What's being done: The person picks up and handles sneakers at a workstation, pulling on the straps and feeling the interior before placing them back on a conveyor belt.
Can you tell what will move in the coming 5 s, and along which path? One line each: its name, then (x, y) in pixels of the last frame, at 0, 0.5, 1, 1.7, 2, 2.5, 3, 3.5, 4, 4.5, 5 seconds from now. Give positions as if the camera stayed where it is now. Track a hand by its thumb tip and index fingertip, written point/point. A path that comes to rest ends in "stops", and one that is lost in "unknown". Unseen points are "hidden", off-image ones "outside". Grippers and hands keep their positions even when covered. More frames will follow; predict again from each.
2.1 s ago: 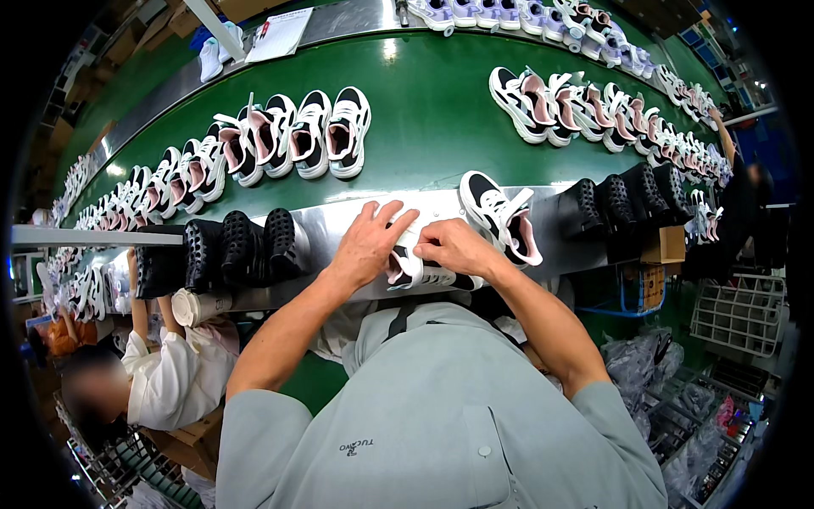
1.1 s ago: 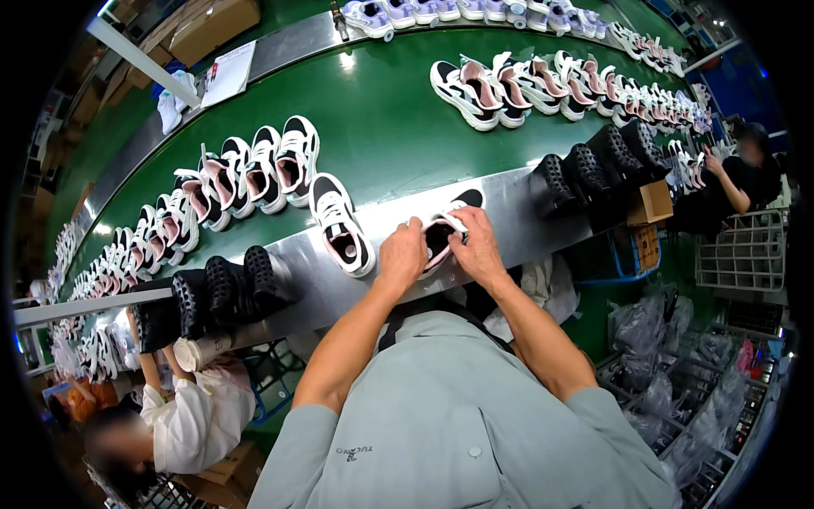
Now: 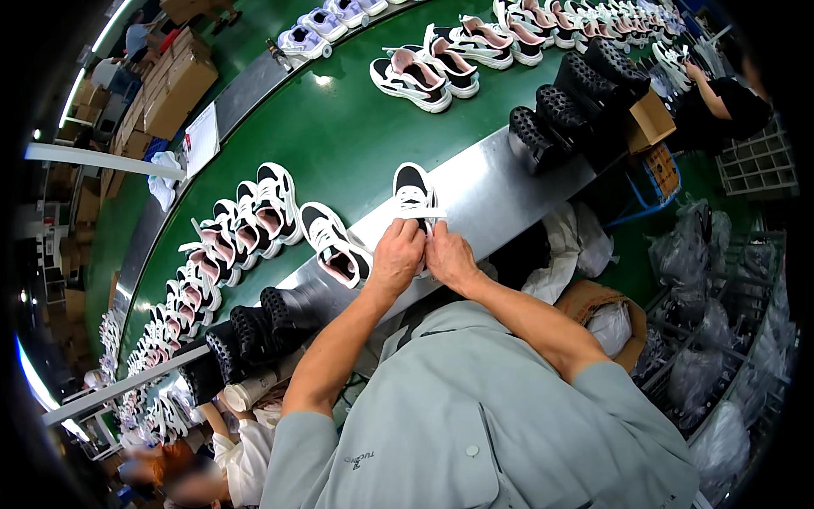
black and white sneaker: (336, 243) (336, 243) (336, 243) (336, 243) (336, 243) (349, 237) (343, 217) (303, 174) stops
black and white sneaker: (415, 207) (416, 210) (415, 217) (415, 212) (421, 210) (392, 210) (377, 201) (335, 155) stops
black and white sneaker: (410, 83) (410, 83) (410, 83) (410, 83) (410, 83) (410, 83) (410, 83) (410, 83) (399, 167) (406, 202) (406, 202)
black and white sneaker: (445, 70) (445, 70) (445, 70) (445, 70) (445, 70) (445, 70) (445, 70) (445, 70) (438, 149) (447, 187) (459, 180)
left hand: (416, 250)/(422, 238) (421, 236)/(407, 246) (403, 232)/(401, 247) (403, 233)/(404, 249) (410, 233)/(405, 226) (378, 279)/(382, 263) (398, 230)/(380, 227) (369, 221)/(357, 205) (411, 205)/(377, 176) (434, 198)/(426, 186) (444, 174)/(448, 185)
right hand: (427, 239)/(439, 238) (420, 246)/(425, 241) (414, 213)/(419, 221) (423, 232)/(426, 233) (433, 238)/(439, 226) (416, 221)/(419, 215) (438, 209)/(436, 200) (448, 124)/(434, 96) (451, 219)/(451, 206) (567, 134)/(589, 118) (576, 128)/(594, 127)

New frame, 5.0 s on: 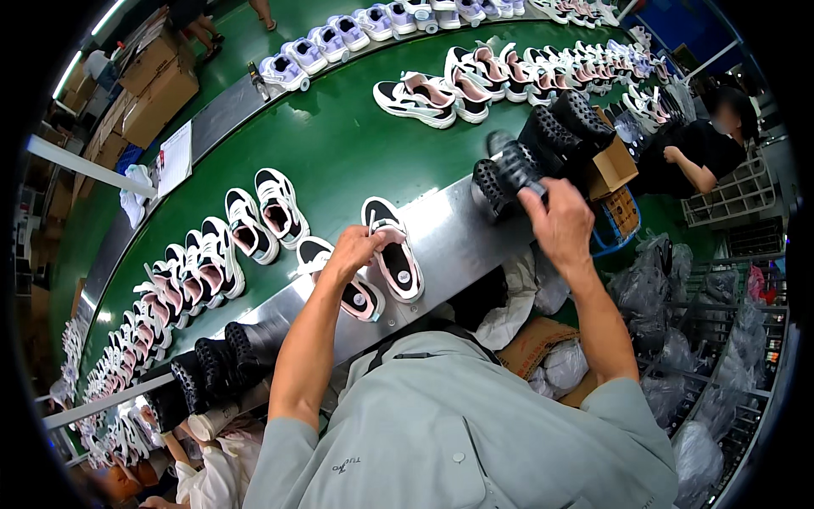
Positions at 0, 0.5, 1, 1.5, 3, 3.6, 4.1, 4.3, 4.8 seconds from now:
black and white sneaker: (343, 281) (343, 281) (343, 281) (341, 274) (363, 246) (376, 249) (381, 245) (381, 250) (371, 246)
black and white sneaker: (393, 249) (415, 248) (415, 234) (409, 241) (380, 238) (380, 238) (380, 238) (394, 224) (406, 230)
black perforated shoe insert: (518, 167) (433, 263) hidden hidden hidden hidden hidden hidden hidden
black perforated shoe insert: hidden hidden (247, 344) (247, 344) (375, 304) (396, 264) hidden hidden hidden
left hand: (384, 236)/(389, 245) (417, 248)/(422, 246) (422, 255)/(393, 233) (390, 303)/(366, 294) (366, 271)/(363, 261) (374, 234)/(362, 227) (385, 245)/(385, 246) (381, 265)/(370, 251) (418, 305)/(416, 274)
right hand: (523, 193)/(544, 191) (426, 274)/(444, 273) (433, 251)/(448, 245) (428, 248)/(439, 243) (387, 313)/(396, 299) (420, 277)/(434, 267) (391, 264)/(396, 260) (433, 248)/(438, 236) (430, 255)/(435, 246)

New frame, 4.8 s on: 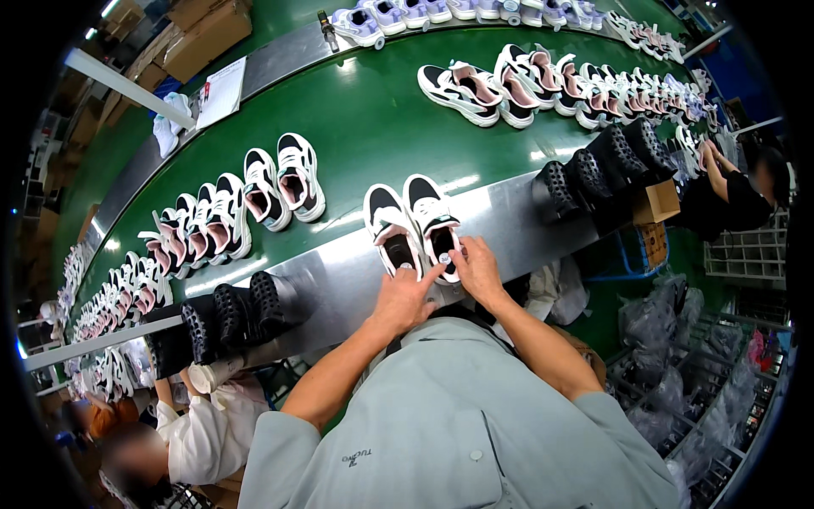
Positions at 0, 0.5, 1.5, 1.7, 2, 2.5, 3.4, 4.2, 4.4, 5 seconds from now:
black and white sneaker: (393, 233) (394, 236) (395, 248) (396, 257) (399, 239) (401, 235) (334, 172) stops
black and white sneaker: (434, 227) (435, 223) (435, 223) (435, 223) (435, 223) (442, 226) (373, 150) stops
black and white sneaker: (458, 95) (458, 95) (458, 95) (458, 95) (458, 95) (458, 95) (458, 95) (447, 125) (438, 172) (421, 230)
black and white sneaker: (507, 95) (507, 95) (507, 95) (507, 95) (507, 95) (507, 95) (502, 95) (492, 135) (493, 191) (478, 206)
left hand: (429, 302)/(434, 271) (402, 264)/(370, 235) (386, 280)/(382, 263) (391, 287)/(389, 275) (393, 275)/(387, 262) (430, 302)/(428, 276) (395, 254)/(389, 239) (436, 230)/(434, 211) (477, 229)/(476, 201) (483, 208)/(476, 193)
right hand: (452, 253)/(458, 244) (403, 249)/(386, 195) (408, 266)/(424, 246) (407, 260)/(424, 248) (424, 257)/(436, 252) (457, 254)/(460, 233) (512, 130)/(512, 106) (476, 139)/(485, 134) (475, 200)/(485, 195) (485, 232)/(495, 214)

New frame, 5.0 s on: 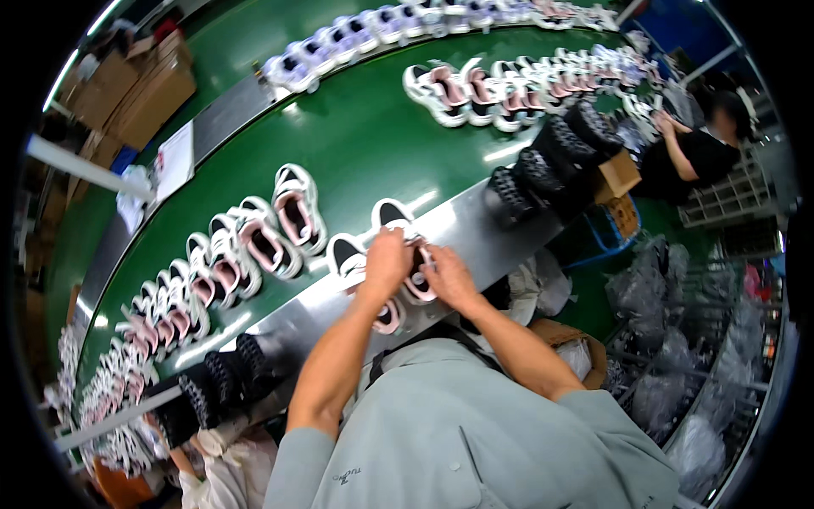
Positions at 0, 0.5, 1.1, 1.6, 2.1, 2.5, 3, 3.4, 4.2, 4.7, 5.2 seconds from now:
black and white sneaker: (360, 277) (360, 277) (360, 277) (360, 277) (375, 271) (399, 247) (399, 247) (399, 247) (411, 247) stops
black and white sneaker: (406, 248) (427, 254) (428, 252) (438, 248) (428, 253) (436, 248) (456, 236) stops
black perforated shoe insert: (539, 172) (543, 174) (451, 267) hidden hidden hidden hidden hidden hidden hidden hidden
black perforated shoe insert: hidden hidden hidden (265, 353) (265, 353) (265, 353) (319, 292) (402, 303) (436, 260) hidden hidden
left hand: (414, 247)/(405, 233) (419, 242)/(402, 248) (431, 248)/(432, 247) (439, 263)/(413, 233) (416, 304)/(402, 298) (290, 355)/(280, 354) (341, 336)/(310, 332) (393, 276)/(387, 259) (416, 242)/(409, 238) (413, 248)/(410, 244) (406, 271)/(392, 252)
right hand: (423, 269)/(431, 247) (544, 195)/(565, 183) (462, 271)/(478, 273) (450, 262)/(463, 253) (441, 260)/(452, 251) (454, 283)/(471, 280) (369, 294)/(362, 293) (413, 315)/(416, 294) (454, 276)/(470, 269) (419, 262)/(426, 254) (435, 245)/(420, 237)

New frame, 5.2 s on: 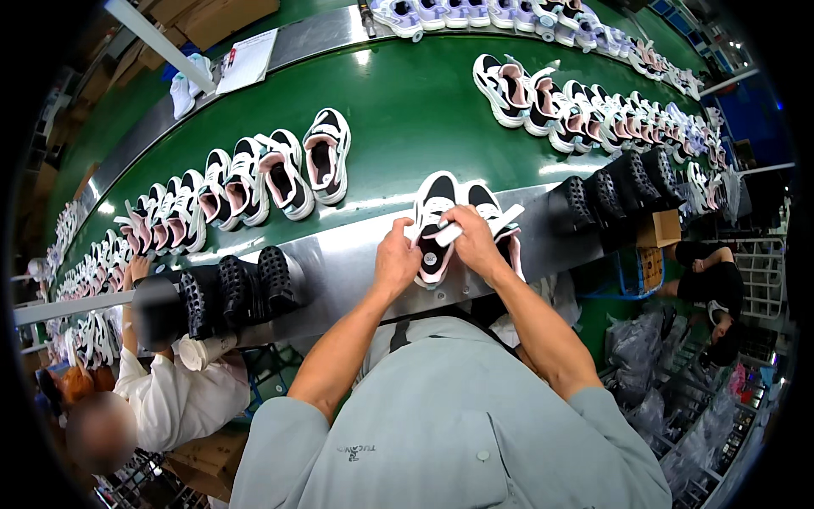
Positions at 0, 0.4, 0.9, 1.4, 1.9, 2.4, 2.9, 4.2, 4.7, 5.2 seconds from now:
black and white sneaker: (435, 229) (447, 225) (440, 242) (433, 242) (438, 249) (459, 261) (459, 269) (426, 229) (418, 228) (418, 228)
black and white sneaker: (496, 229) (496, 229) (496, 229) (496, 229) (496, 229) (496, 229) (496, 229) (496, 229) (528, 230) (530, 229)
left hand: (418, 248)/(410, 225) (428, 249)/(432, 224) (425, 263)/(428, 253) (450, 285)/(450, 281) (433, 288)/(418, 267) (426, 288)/(421, 261) (421, 267)/(450, 231) (420, 261)/(412, 262) (500, 250)/(490, 230) (489, 241)/(485, 230)
right hand: (455, 232)/(443, 219) (449, 244)/(436, 236) (478, 241)/(472, 244) (470, 243)/(465, 247) (468, 249)/(464, 250) (479, 280)/(478, 278) (468, 269)/(475, 268) (450, 253)/(455, 248) (520, 251)/(532, 237) (526, 241)/(514, 224)

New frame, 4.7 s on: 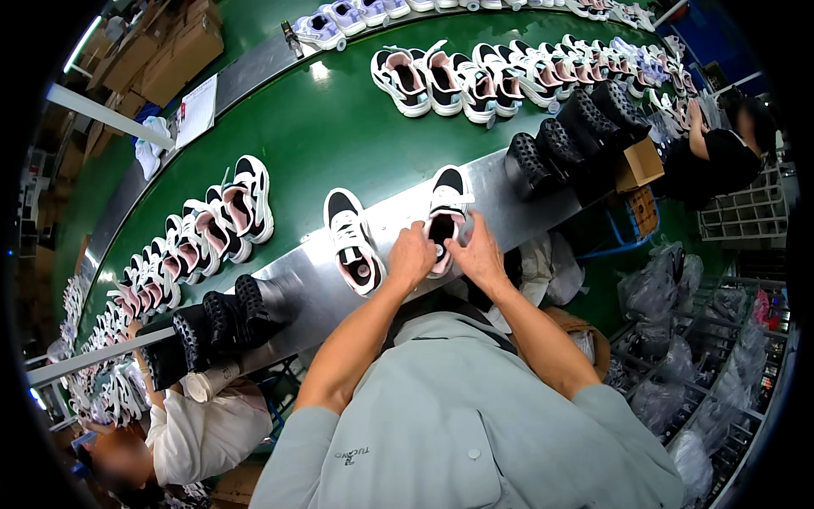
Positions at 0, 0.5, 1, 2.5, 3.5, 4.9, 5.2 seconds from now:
black and white sneaker: (354, 241) (354, 241) (354, 241) (354, 241) (364, 227) (283, 177) (283, 177)
black and white sneaker: (445, 219) (443, 218) (444, 207) (437, 214) (400, 210) (322, 150) (322, 150)
black and white sneaker: (401, 81) (401, 81) (401, 81) (401, 81) (401, 81) (383, 124) (369, 210)
black and white sneaker: (443, 81) (443, 81) (443, 81) (443, 81) (443, 81) (429, 126) (417, 203)
left hand: (432, 242)/(420, 224) (420, 236)/(414, 226) (438, 239)/(443, 218) (419, 227)/(419, 236) (395, 280)/(405, 252) (430, 165)/(410, 156) (416, 258)/(409, 239)
right hand: (453, 239)/(468, 221) (455, 228)/(436, 214) (442, 238)/(456, 228) (437, 222)/(440, 230) (420, 230)/(415, 208) (523, 272)/(519, 271) (488, 229)/(488, 225)

